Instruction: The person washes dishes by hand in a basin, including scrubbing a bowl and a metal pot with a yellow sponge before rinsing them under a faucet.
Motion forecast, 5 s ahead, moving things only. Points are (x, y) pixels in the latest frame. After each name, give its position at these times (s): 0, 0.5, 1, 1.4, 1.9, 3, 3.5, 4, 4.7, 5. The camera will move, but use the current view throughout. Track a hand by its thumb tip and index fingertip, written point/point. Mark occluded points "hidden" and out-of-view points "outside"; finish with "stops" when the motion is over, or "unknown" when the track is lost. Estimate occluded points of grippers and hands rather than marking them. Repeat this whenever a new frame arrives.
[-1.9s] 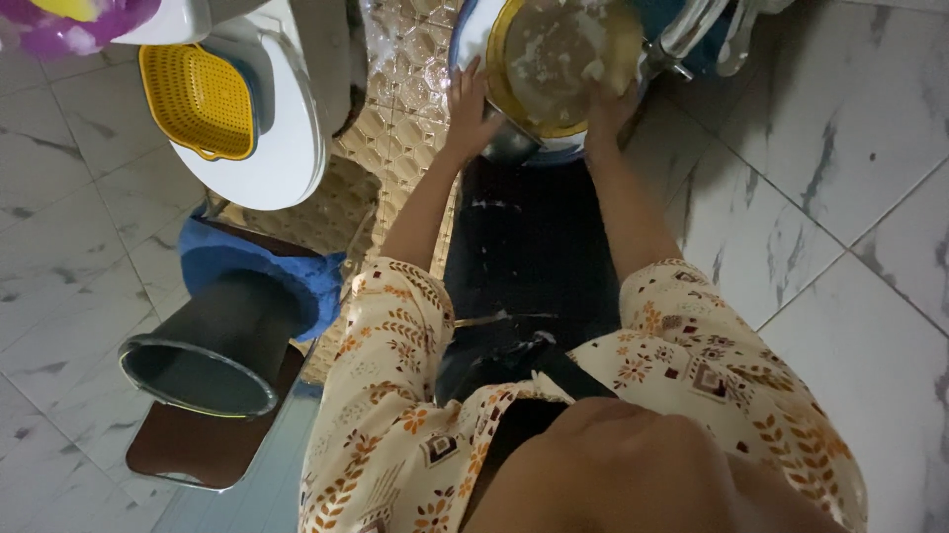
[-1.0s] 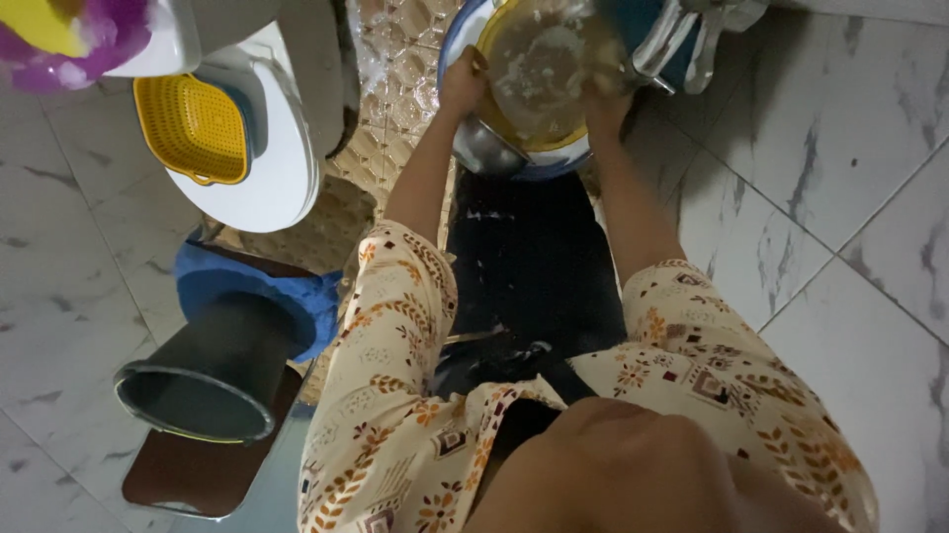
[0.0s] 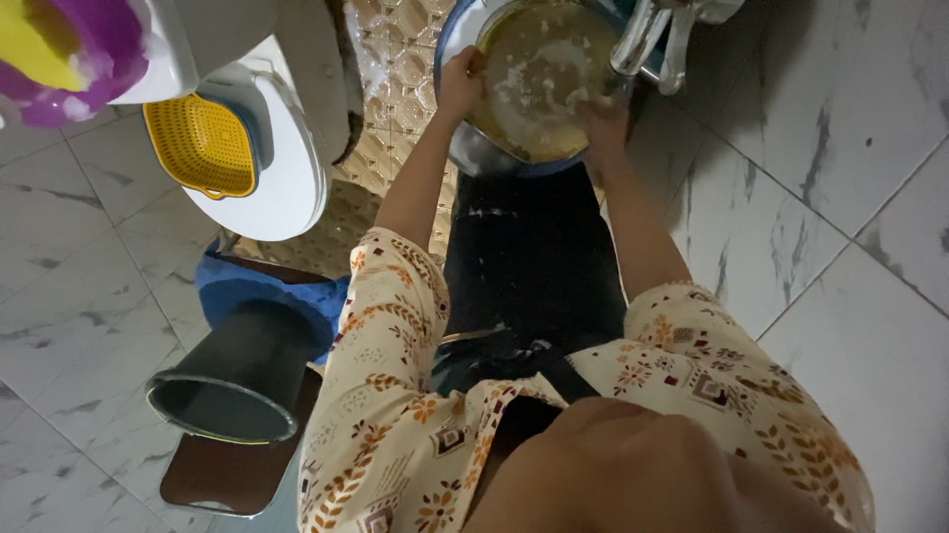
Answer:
stainless steel bowl: (480, 151) (468, 158) (462, 168) (417, 196) (383, 206) (365, 194) (370, 200) (374, 205) (375, 198) (388, 180)
amber glass dish: (544, 81) (588, 136) (597, 170) (577, 185) (519, 152) (495, 99) (495, 110) (500, 113) (498, 142) (526, 131)
left hand: (479, 73)/(481, 58) (467, 113)/(440, 89) (453, 144)/(421, 132) (402, 210)/(370, 180) (390, 215)/(356, 166) (379, 209)/(345, 161) (376, 200)/(352, 156) (375, 195)/(359, 152) (373, 190)/(352, 140) (383, 172)/(362, 139)
right hand: (577, 98)/(584, 88) (611, 163)/(630, 153) (628, 190)/(645, 176) (595, 210)/(603, 192) (549, 165)/(542, 162) (514, 148)/(488, 145) (518, 155)/(491, 151) (527, 158)/(494, 155) (523, 178)/(503, 172) (557, 164)/(562, 135)

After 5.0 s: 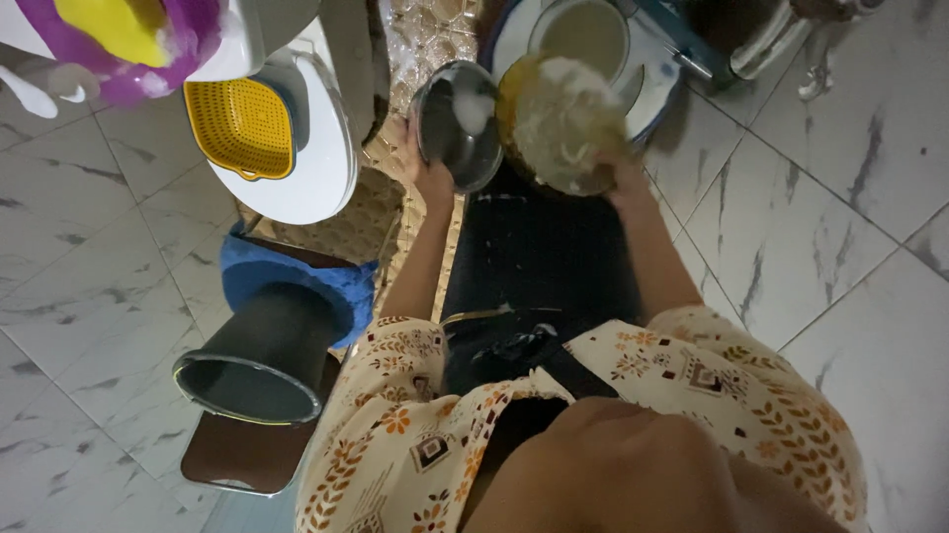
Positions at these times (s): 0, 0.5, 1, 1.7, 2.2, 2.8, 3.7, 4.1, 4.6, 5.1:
stainless steel bowl: (458, 127) (482, 132) (472, 127) (460, 108) (470, 111) (485, 136) (476, 126) (468, 130) (471, 120) (524, 121)
amber glass dish: (564, 124) (591, 58) (597, 58) (350, 225) stops
chrome faucet knob: hidden hidden hidden outside (547, 61) (505, 76) (505, 76) (468, 149) (333, 388) (333, 388)
left hand: (430, 152)/(414, 117) (453, 151)/(435, 124) (448, 155)/(426, 121) (411, 142)/(418, 134) (412, 134)/(403, 114) (425, 134)/(428, 117) (415, 127)/(406, 106) (408, 132)/(405, 106) (411, 121)/(416, 102) (422, 169)/(434, 115)
right hand: (594, 153)/(598, 129) (623, 86)/(643, 52) (633, 69)/(648, 51) (620, 81)/(658, 49) (532, 87)/(531, 83) (473, 119)/(474, 102) (470, 118)/(467, 102) (501, 106)/(503, 77) (451, 230)/(441, 183) (587, 161)/(579, 157)

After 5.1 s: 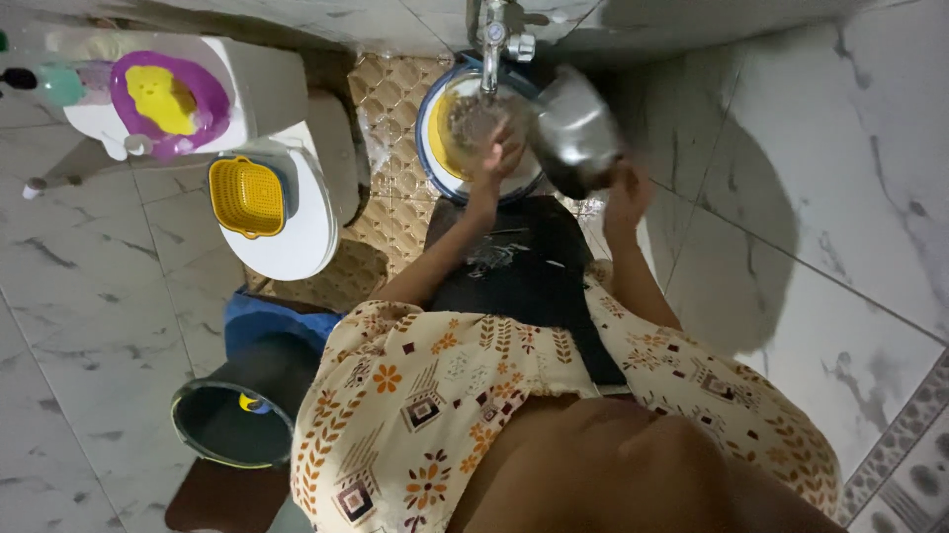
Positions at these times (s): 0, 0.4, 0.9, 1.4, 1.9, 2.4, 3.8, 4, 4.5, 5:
stainless steel bowl: (574, 133) (570, 187) (521, 175) (454, 149) (444, 151) (446, 158) (462, 168) (465, 167) (446, 170) (447, 172)
clear dish soap bottle with green cap: (59, 47) hidden hidden hidden hidden (501, 17) (389, 95) (361, 88) (382, 81) (476, 76)
left hand: (502, 141)/(508, 118) (503, 149)/(515, 146) (463, 194)/(471, 194) (418, 197)/(408, 176) (413, 203)/(404, 185) (421, 204)/(398, 187) (435, 214)/(431, 200) (437, 214)/(434, 200) (420, 222)/(408, 209) (423, 230)/(400, 216)
right hand: (622, 165)/(615, 164) (636, 195)/(640, 206) (568, 242)/(568, 204) (537, 173)/(534, 145) (559, 55)/(532, 50) (559, 4)/(521, 25) (470, 141)/(489, 92) (464, 133)/(489, 78) (539, 62)/(483, 82) (555, 60)/(519, 75)

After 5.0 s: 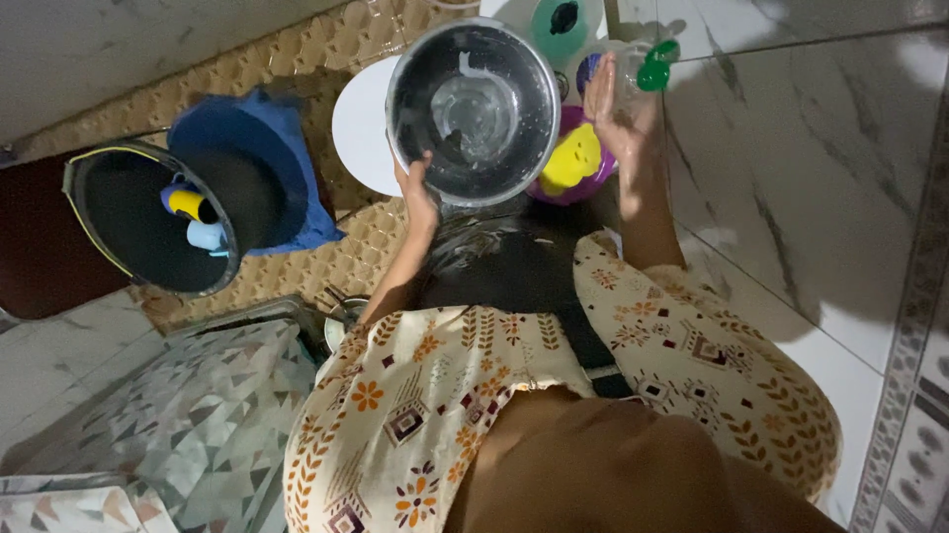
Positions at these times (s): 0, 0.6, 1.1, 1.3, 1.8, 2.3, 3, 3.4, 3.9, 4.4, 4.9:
stainless steel bowl: (473, 113) (464, 115) (458, 110) (455, 116) (461, 149) (476, 149) (473, 147) (477, 128) (496, 155) (475, 134) (478, 144)
yellow sponge: (571, 158) (561, 151) (562, 122) (569, 111) (489, 157) (442, 170) (490, 151) (417, 158) (438, 102) (440, 182) (493, 164)
clear dish soap bottle with green cap: (623, 77) (573, 43) (573, 43) (573, 43) (573, 43) (573, 43) (573, 43) (573, 43) hidden hidden hidden
left hand: (418, 162)/(397, 132) (414, 163)/(392, 132) (404, 158)/(388, 125) (406, 156)/(388, 121) (398, 152)/(398, 128) (403, 150)/(410, 133) (404, 142)/(407, 120) (413, 131)/(415, 111) (431, 155)/(428, 108) (407, 121)/(407, 94) (407, 122)/(415, 103)
right hand: (652, 67)/(608, 59) (556, 187)/(552, 151) (577, 131)/(579, 122) (590, 125)/(594, 126) (490, 188)/(464, 164) (443, 172)/(434, 157) (494, 174)/(476, 145) (421, 153)/(416, 125) (458, 141)/(442, 131) (434, 181)/(438, 152) (493, 177)/(480, 162)

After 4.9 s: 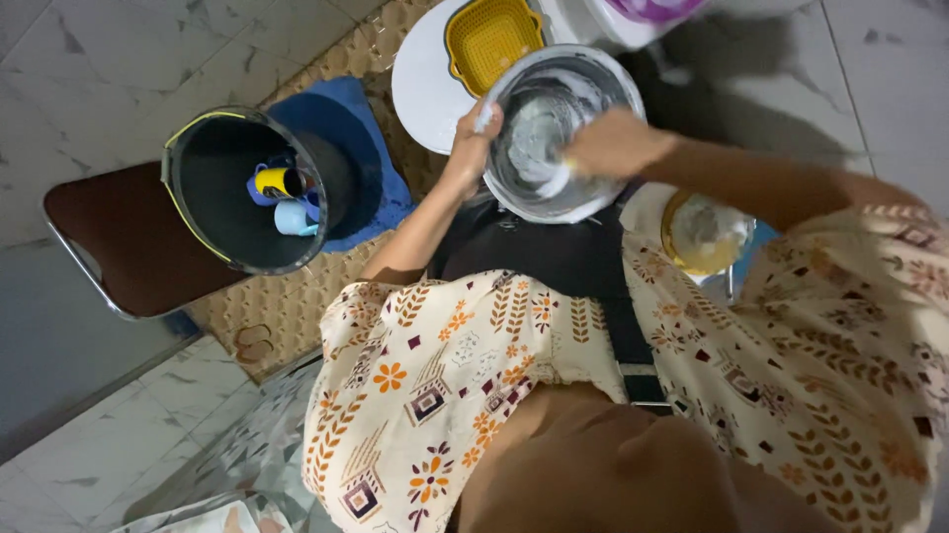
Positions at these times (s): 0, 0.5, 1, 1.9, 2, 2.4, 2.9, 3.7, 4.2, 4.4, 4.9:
stainless steel bowl: (564, 135) (556, 141) (543, 107) (566, 148) (557, 139) (564, 101) (575, 157) (587, 130) (559, 107) (565, 144) (555, 167)
yellow sponge: (578, 155) (566, 141) (550, 172) (552, 122) (579, 119) (540, 154) (605, 105) (585, 122) (663, 94) (637, 86) (579, 144)
left hand: (499, 104)/(507, 88) (496, 117)/(496, 103) (476, 95)/(474, 76) (514, 110)/(517, 94) (505, 110)/(508, 91) (509, 103)/(499, 70) (546, 153)/(552, 145) (528, 127)/(538, 134) (483, 112)/(506, 105) (515, 148)/(521, 159) (515, 165)/(508, 179)
right hand: (573, 169)/(560, 154) (569, 159)/(556, 136) (545, 178)/(527, 155) (542, 149)/(539, 127) (558, 150)/(554, 124) (547, 189)/(524, 144) (587, 129)/(584, 97) (570, 125)/(580, 107) (631, 107)/(635, 95) (602, 98)/(610, 85) (572, 127)/(582, 115)

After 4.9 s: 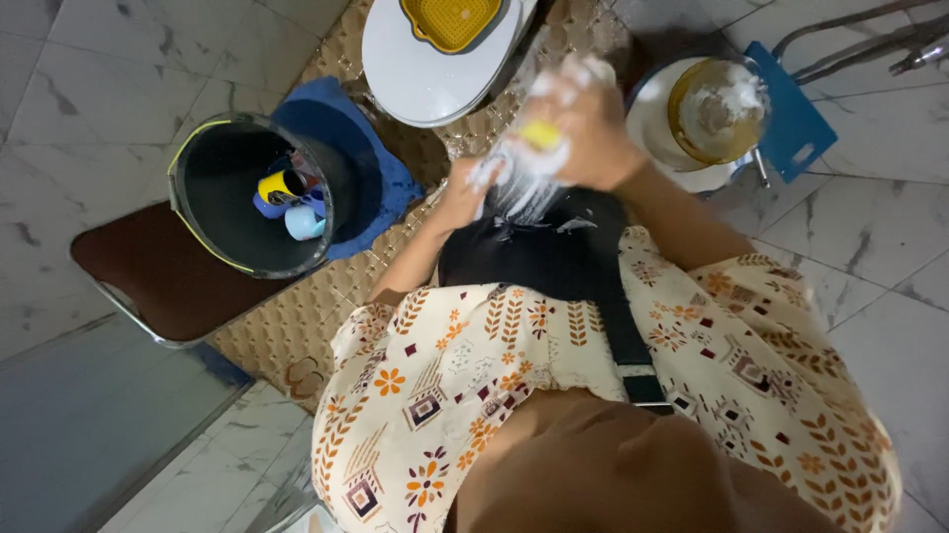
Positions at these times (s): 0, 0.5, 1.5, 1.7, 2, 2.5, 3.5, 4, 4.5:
stainless steel bowl: (534, 160) (510, 106) (538, 136) (530, 123) (541, 133) (526, 89) (561, 130) (556, 85) (529, 50)
yellow sponge: (541, 135) (531, 140) (560, 75) (544, 138) (568, 84) (614, 143) (604, 123) outside outside
left hand: (492, 164)/(490, 178) (440, 121)/(463, 105) (492, 141)/(509, 153) (483, 122)/(510, 128) (502, 127)/(521, 129) (445, 92)/(472, 76) (521, 143)/(520, 147) (491, 116)/(493, 124) (467, 85)/(469, 99)
right hand: (532, 119)/(539, 105) (532, 149)/(540, 120) (534, 85)/(541, 79) (497, 153)/(497, 142) (528, 113)/(532, 92) (579, 144)/(585, 124) (596, 127)/(619, 85) outside outside

